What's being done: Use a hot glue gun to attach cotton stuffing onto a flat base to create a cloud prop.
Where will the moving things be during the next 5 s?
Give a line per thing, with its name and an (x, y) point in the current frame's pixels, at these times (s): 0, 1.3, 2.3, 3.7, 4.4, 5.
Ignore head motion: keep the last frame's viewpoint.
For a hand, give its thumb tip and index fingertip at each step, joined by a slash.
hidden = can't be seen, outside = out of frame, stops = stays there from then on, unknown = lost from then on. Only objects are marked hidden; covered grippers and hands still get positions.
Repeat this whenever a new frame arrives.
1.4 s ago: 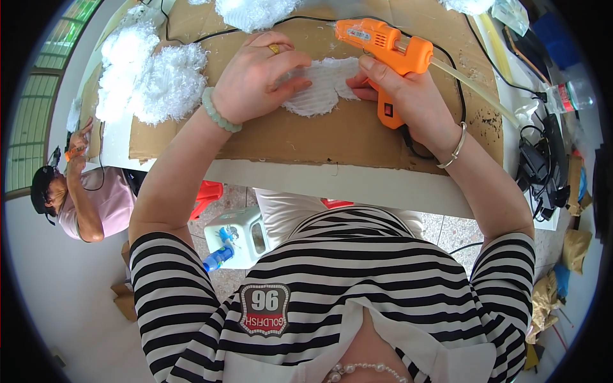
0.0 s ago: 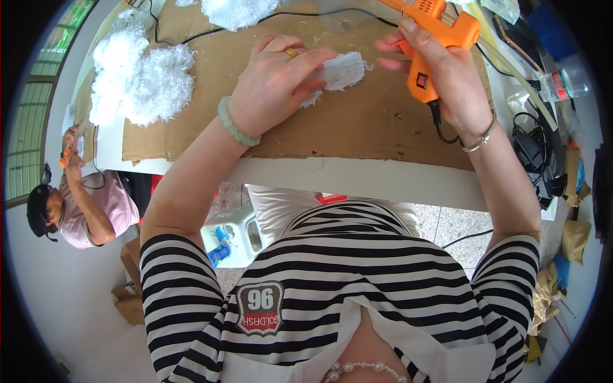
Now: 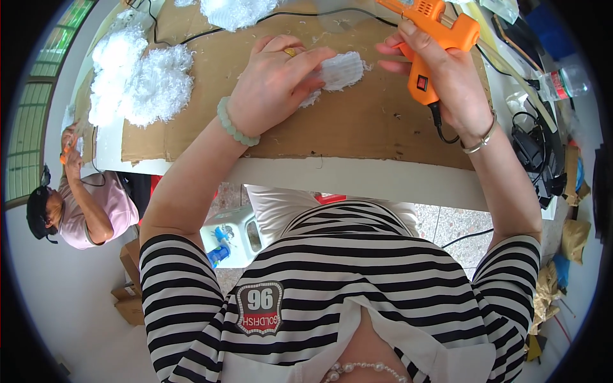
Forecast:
orange hot glue gun: (434, 30) (418, 69) (421, 71) (420, 77) (465, 38) (472, 45)
flat white fuzzy fabric piece: (332, 75) (340, 74) (325, 77) (327, 77) (351, 72) (334, 80)
left hand: (316, 79)/(331, 56) (323, 67)/(335, 58) (326, 74)/(330, 62) (320, 63)/(333, 46) (343, 59)/(340, 50) (326, 41)/(340, 34)
right hand: (410, 24)/(394, 24) (400, 90)/(403, 85) (406, 92)/(410, 89) (406, 97)/(407, 94) (443, 18)/(432, 31) (460, 12)/(437, 11)

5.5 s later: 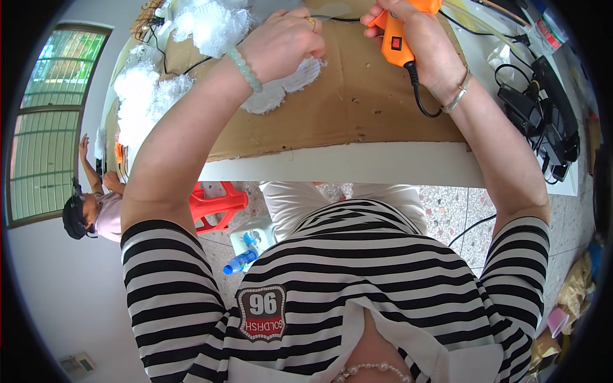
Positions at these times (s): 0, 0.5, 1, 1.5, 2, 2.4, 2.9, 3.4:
orange hot glue gun: (402, 13) (401, 16) (400, 18) (394, 21) (391, 22) (385, 20) (378, 20) (350, 13)
flat white fuzzy fabric piece: (285, 83) (285, 83) (285, 83) (285, 83) (286, 77) (284, 76) (270, 82) (269, 80)
left hand: (306, 46)/(315, 49) (281, 59)/(294, 59) (308, 51)/(322, 52) (290, 70)/(295, 65) (300, 73)/(293, 68) (290, 67)/(290, 65) (288, 81)/(284, 72) (281, 74)/(265, 54)
right hand: outside outside outside/(366, 1) (369, 2)/(358, 8) (364, 10)/(352, 13) (360, 13)/(352, 19) (357, 23)/(357, 42) (319, 11)/(314, 21)

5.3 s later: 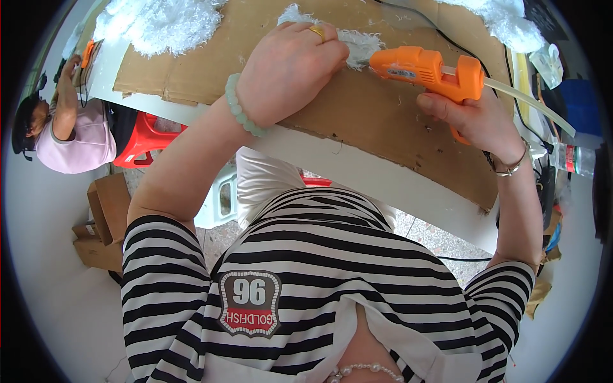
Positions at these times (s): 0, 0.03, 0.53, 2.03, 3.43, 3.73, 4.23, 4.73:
orange hot glue gun: (433, 74) (433, 74) (417, 67) (466, 60) (396, 2) (414, 15) (384, 36) (385, 42)
flat white fuzzy fabric piece: (347, 45) (348, 45) (330, 48) (353, 36) (308, 27) (312, 27) (299, 27) (298, 29)
left hand: (328, 61)/(329, 57) (328, 59)/(329, 56) (300, 41)/(323, 30) (338, 41)/(342, 35) (304, 47)/(298, 42) (313, 61)/(296, 49) (304, 64)/(296, 57) (296, 65)/(294, 53)
right hand: (421, 103)/(425, 94) (420, 103)/(425, 94) (404, 97)/(410, 86) (453, 60)/(442, 82) outside (399, 29)/(385, 33) (366, 59)/(377, 60) (368, 69)/(379, 69)

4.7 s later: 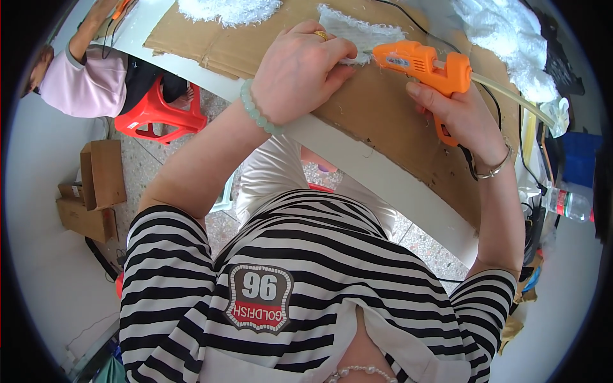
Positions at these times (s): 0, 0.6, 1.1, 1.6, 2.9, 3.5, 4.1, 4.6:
orange hot glue gun: (429, 69) (430, 69) (477, 54) (440, 20) (416, 16) (435, 16) (455, 16) (475, 31)
flat white fuzzy fabric piece: (357, 35) (360, 37) (374, 41) (403, 43) (357, 32) (368, 21) (385, 27) (389, 34)
left hand: (346, 67)/(347, 56) (333, 50)/(341, 44) (356, 64)/(354, 40) (365, 48)/(363, 44) (310, 42)/(315, 22) (324, 16)/outside (339, 43)/(351, 28) (337, 41)/(347, 26)
right hand: (410, 88)/(417, 90) (410, 91)/(418, 89) (465, 49)/(452, 63) outside/(418, 7) (403, 11)/(382, 10) (422, 8)/(406, 7) (443, 1)/(423, 3) (473, 2)/(460, 2)

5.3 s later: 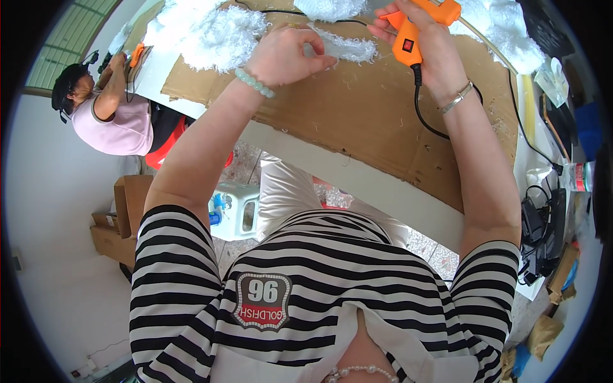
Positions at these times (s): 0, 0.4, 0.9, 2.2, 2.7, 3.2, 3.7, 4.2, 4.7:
orange hot glue gun: (419, 13) (419, 10) (387, 15) (347, 24) (337, 28) (340, 28) (340, 31) (361, 31) (390, 36)
flat white fuzzy fabric piece: (339, 46) (342, 50) (316, 47) (316, 49) (312, 50) (309, 51) (308, 53) (307, 52) (314, 47)
left hand: (320, 60)/(313, 54) (329, 55)/(325, 50) (276, 25)/(288, 22) (303, 30)/(303, 29) unknown
right hand: outside/(390, 5) outside/(392, 9) (372, 16)/(366, 30) (332, 26)/(344, 43) (325, 33)/(340, 48) (327, 36)/(341, 48) (327, 42)/(340, 52) (344, 35)/(356, 52) (381, 33)/(379, 50)

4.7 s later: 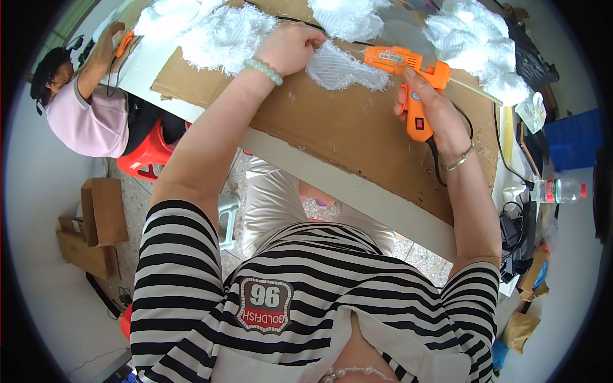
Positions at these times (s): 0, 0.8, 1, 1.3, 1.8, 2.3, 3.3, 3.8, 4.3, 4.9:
orange hot glue gun: (414, 71) (418, 75) (414, 76) (390, 69) (366, 62) (363, 61) (368, 68) (396, 76) (384, 73) (367, 68)
flat white fuzzy fabric piece: (342, 68) (356, 74) (356, 74) (344, 74) (336, 74) (336, 75) (336, 76) (347, 75) (346, 78) (342, 77)
left hand: (309, 41)/(322, 37) (306, 45)/(328, 35) (292, 42)/(307, 31) (302, 57)/(300, 54) (306, 54)/(302, 52) (307, 55)/(303, 53) (306, 55)/(305, 54) (307, 55)/(309, 55) (300, 71)/(305, 58) (309, 74)/(315, 56)
right hand: (408, 68)/(399, 81) (414, 71)/(405, 91) (407, 73)/(398, 91) (378, 69)/(374, 86) (350, 66)/(355, 82) (346, 65)/(361, 84) (352, 79)/(364, 91) (381, 82)/(385, 95) (367, 78)/(372, 96) (350, 74)/(363, 94)

